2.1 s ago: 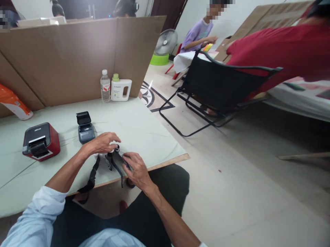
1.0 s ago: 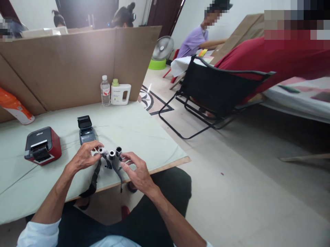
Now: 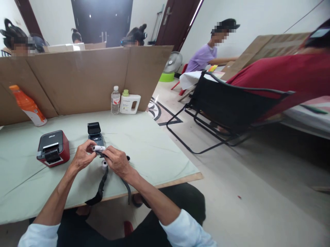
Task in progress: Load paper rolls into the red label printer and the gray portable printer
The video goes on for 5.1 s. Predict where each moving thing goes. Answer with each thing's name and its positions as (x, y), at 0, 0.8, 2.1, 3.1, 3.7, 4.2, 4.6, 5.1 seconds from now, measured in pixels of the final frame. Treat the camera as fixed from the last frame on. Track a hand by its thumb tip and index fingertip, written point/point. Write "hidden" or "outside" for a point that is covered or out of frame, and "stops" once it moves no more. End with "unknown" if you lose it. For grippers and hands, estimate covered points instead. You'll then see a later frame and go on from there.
gray portable printer: (95, 137) (95, 137) (95, 137) (95, 137) (95, 137) (95, 137) (94, 143) (93, 143)
small white paper roll: (100, 149) (95, 138) (95, 138) (96, 139) (96, 140) (93, 140) (94, 140) hidden
left hand: (95, 152)/(97, 148) (90, 140)/(93, 136) (90, 141)/(93, 138) (94, 138)/(95, 138) (92, 140)/(96, 140) (87, 135)/(89, 130) (89, 134)/(89, 126) (87, 143)/(93, 137)
right hand: (105, 156)/(100, 156) (99, 144)/(96, 144) (99, 143)/(96, 144) (98, 146)/(97, 147) (97, 146)/(97, 146) (95, 144)/(96, 146) (95, 146)/(97, 148) (95, 147)/(97, 149)

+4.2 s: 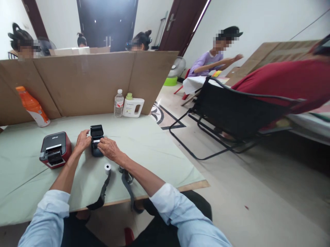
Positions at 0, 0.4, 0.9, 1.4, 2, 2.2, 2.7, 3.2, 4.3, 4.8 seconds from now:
left hand: (90, 137)/(92, 132) (92, 136)/(92, 128) (90, 145)/(96, 139) (97, 156)/(95, 140) (98, 155)/(95, 141) (98, 155)/(95, 141) (99, 156)/(94, 138) (99, 157)/(96, 135) outside unknown
right hand: (98, 147)/(99, 148) (98, 148)/(100, 151) (98, 150)/(99, 151) (105, 155)/(103, 139) (105, 155)/(102, 141) (106, 154)/(103, 140) (125, 145)/(124, 145) stops

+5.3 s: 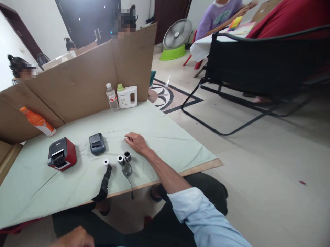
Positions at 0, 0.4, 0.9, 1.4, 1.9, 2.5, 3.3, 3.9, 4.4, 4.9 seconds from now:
gray portable printer: (97, 143) (97, 143) (98, 144) (98, 143) (116, 134) (120, 134) stops
left hand: outside (94, 158)/(90, 143) (100, 155)/(93, 138) (100, 154)/(91, 137) (119, 145)/(111, 127) (121, 146)/(114, 127) (118, 146)/(114, 129) (117, 147)/(116, 132) (93, 151)/(93, 141) (70, 159)/(49, 153)
right hand: (126, 139)/(124, 138) (126, 139)/(124, 139) (126, 140)/(124, 139) (103, 146)/(101, 141) (123, 134)/(120, 130) (126, 134)/(124, 129) (128, 135)/(125, 131) (129, 136)/(127, 132) (131, 137)/(129, 137) (131, 138)/(129, 138)

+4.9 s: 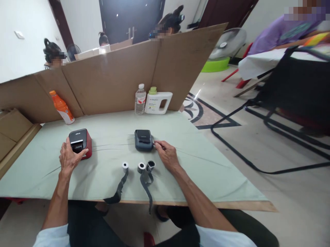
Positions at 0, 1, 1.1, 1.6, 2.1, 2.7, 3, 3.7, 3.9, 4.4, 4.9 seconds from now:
red label printer: (80, 143) (81, 143) (81, 143) (81, 143) (81, 142) (81, 142) (89, 139) (114, 139) (115, 139) (111, 143) (111, 143)
left hand: (86, 148)/(67, 137) (88, 146)/(70, 135) (88, 146)/(70, 136) (88, 145)/(70, 136) (87, 144)/(70, 136) (87, 144)/(70, 135) (93, 140)/(76, 132) (123, 145)/(107, 132) (120, 146)/(105, 132) (98, 146)/(98, 141) (90, 159)/(86, 151)
right hand: (155, 143)/(152, 143) (155, 144)/(152, 143) (155, 144)/(152, 143) (155, 144)/(152, 143) (155, 143)/(151, 143) (155, 142)/(151, 142) (154, 143)/(151, 141) (154, 142)/(151, 141) (155, 142)/(152, 141) (139, 143)/(134, 142) (147, 144)/(142, 144)

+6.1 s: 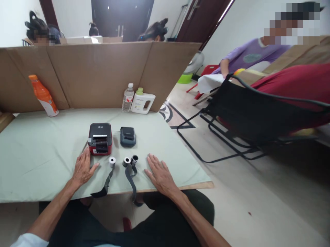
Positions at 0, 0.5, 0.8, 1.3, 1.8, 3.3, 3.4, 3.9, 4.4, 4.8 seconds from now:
left hand: (98, 163)/(91, 149) (92, 148)/(91, 136) (98, 152)/(92, 132) (103, 149)/(98, 131) (96, 149)/(96, 136) (94, 147)/(95, 140) (94, 147)/(95, 140) (93, 147)/(95, 140) (94, 147)/(96, 140) (94, 145)/(96, 136)
right hand: (146, 170)/(145, 158) (128, 151)/(124, 142) (106, 142)/(102, 136) (110, 140)/(106, 137) (113, 149)/(111, 133) (111, 144)/(105, 142) stops

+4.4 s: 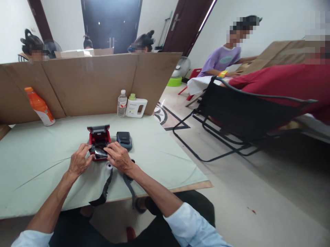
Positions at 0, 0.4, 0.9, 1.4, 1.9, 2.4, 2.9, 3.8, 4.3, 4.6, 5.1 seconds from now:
white paper roll with black tail: (109, 167) (109, 167) (109, 167) (109, 167) (109, 167) (109, 167) (109, 166) (109, 164) (107, 163) (103, 144) (107, 158)
white paper roll with black tail: hidden hidden (99, 137) (96, 135) (72, 142) (80, 160) (145, 159) (137, 162) (132, 163) hidden hidden
left hand: (92, 154)/(93, 147) (92, 153)/(93, 143) (95, 141)/(96, 138) (99, 139)/(99, 137) (76, 142)/(77, 139) (75, 161)/(85, 157) (143, 161)/(150, 160) (105, 167)/(114, 163) (106, 165)/(112, 164) (97, 148)/(103, 145) (105, 163)/(110, 152)
right hand: (108, 153)/(102, 150) (107, 153)/(102, 150) (102, 128)/(100, 132) (97, 121)/(99, 127) (85, 141)/(79, 144) (102, 195)/(96, 196) (173, 192)/(164, 179) (132, 165)/(128, 160) (133, 158)/(130, 150) (111, 154)/(107, 147) (115, 154)/(107, 158)

